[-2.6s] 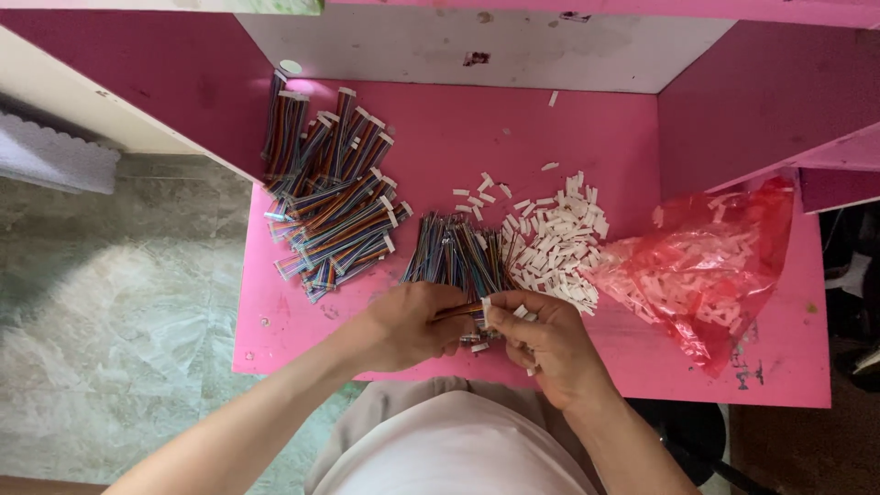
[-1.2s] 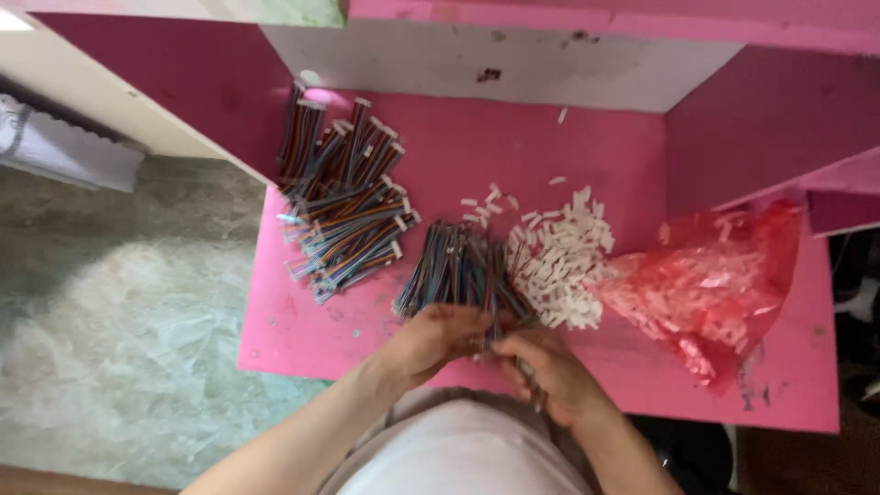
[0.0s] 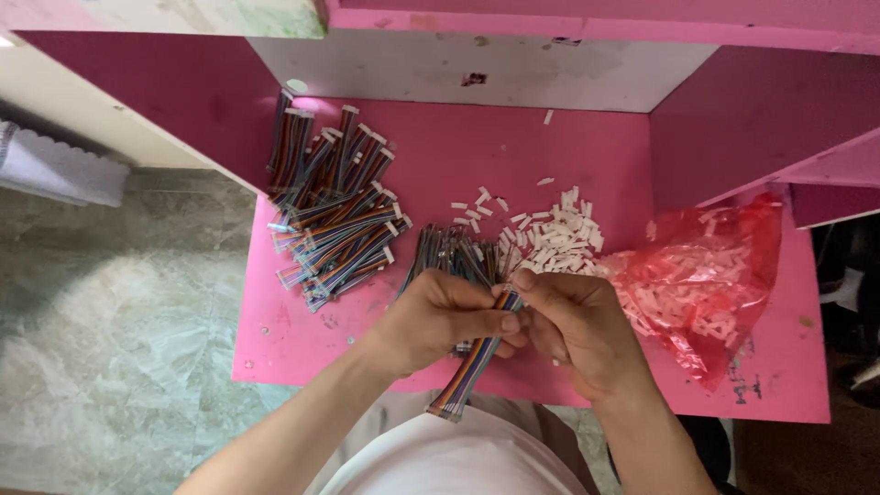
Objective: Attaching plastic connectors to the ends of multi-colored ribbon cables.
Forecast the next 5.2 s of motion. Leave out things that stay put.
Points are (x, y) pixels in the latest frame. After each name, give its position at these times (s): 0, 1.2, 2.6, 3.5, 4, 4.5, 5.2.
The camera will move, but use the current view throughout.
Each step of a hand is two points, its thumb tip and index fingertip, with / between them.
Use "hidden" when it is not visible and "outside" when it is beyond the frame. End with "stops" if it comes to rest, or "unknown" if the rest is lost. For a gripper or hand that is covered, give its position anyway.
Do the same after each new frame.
multi-colored ribbon cable: (476, 355) (433, 346) (417, 361) (422, 357) (422, 359) (432, 344) (442, 331)
white plastic connector: hidden (492, 301) (507, 347) (497, 339) (493, 342) (491, 335) (491, 323)
handful of white connectors: hidden (543, 343) (554, 369) (544, 339) (535, 341) (531, 337) (528, 330)
left hand: (513, 325)/(513, 334) (477, 315)/(491, 320) (479, 359)/(483, 367) (478, 360)/(474, 369) (478, 358)/(472, 369) (473, 345)/(467, 364) (480, 337)/(472, 352)
right hand: (528, 269)/(548, 331) (532, 319)/(515, 291) (531, 353)/(509, 334) (506, 348)/(502, 333) (498, 350)/(493, 340) (494, 349)/(487, 338) (497, 335)/(490, 319)

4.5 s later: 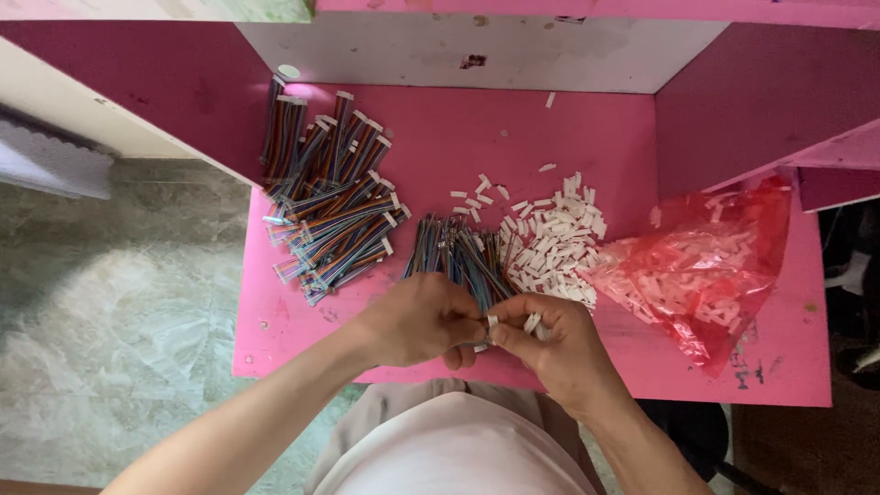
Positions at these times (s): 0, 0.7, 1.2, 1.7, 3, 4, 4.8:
multi-colored ribbon cable: (433, 334) (443, 321) (345, 243) stops
multi-colored ribbon cable: hidden hidden (503, 282) (472, 269) (473, 338) (469, 349) (444, 360)
white plastic connector: (492, 325) (493, 312) (386, 219) stops
handful of white connectors: (533, 326) (531, 319) hidden hidden hidden hidden (547, 356)
left hand: (474, 334)/(469, 354) (482, 326)/(474, 342) (428, 271)/(398, 265) (483, 308)/(489, 308) (513, 309)/(514, 318) (513, 304)/(511, 324) (491, 335)/(506, 338)
right hand: (496, 338)/(489, 327) (498, 324)/(492, 308) (520, 311)/(526, 308) (490, 321)/(499, 329) (525, 263)/(521, 306) (514, 267)/(512, 283) (524, 329)/(495, 296)

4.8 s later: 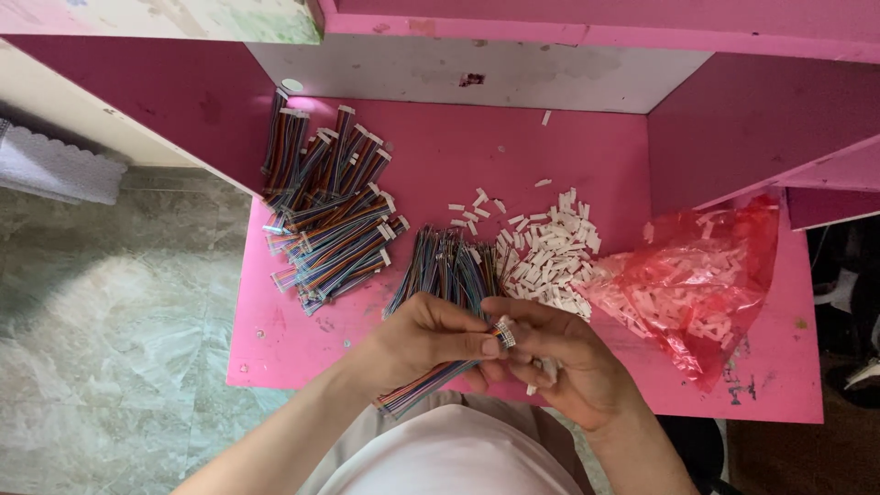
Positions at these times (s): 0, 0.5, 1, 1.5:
multi-colored ribbon cable: (443, 371) (430, 366) (418, 365) (417, 362)
white plastic connector: (506, 330) (507, 344) stops
left hand: (489, 346)/(504, 350) (490, 359)/(498, 359) (487, 365)/(487, 375) (484, 364)/(486, 375)
right hand: (521, 342)/(493, 308) (523, 358)/(509, 338) (531, 358)/(511, 337) (532, 358)/(515, 337)

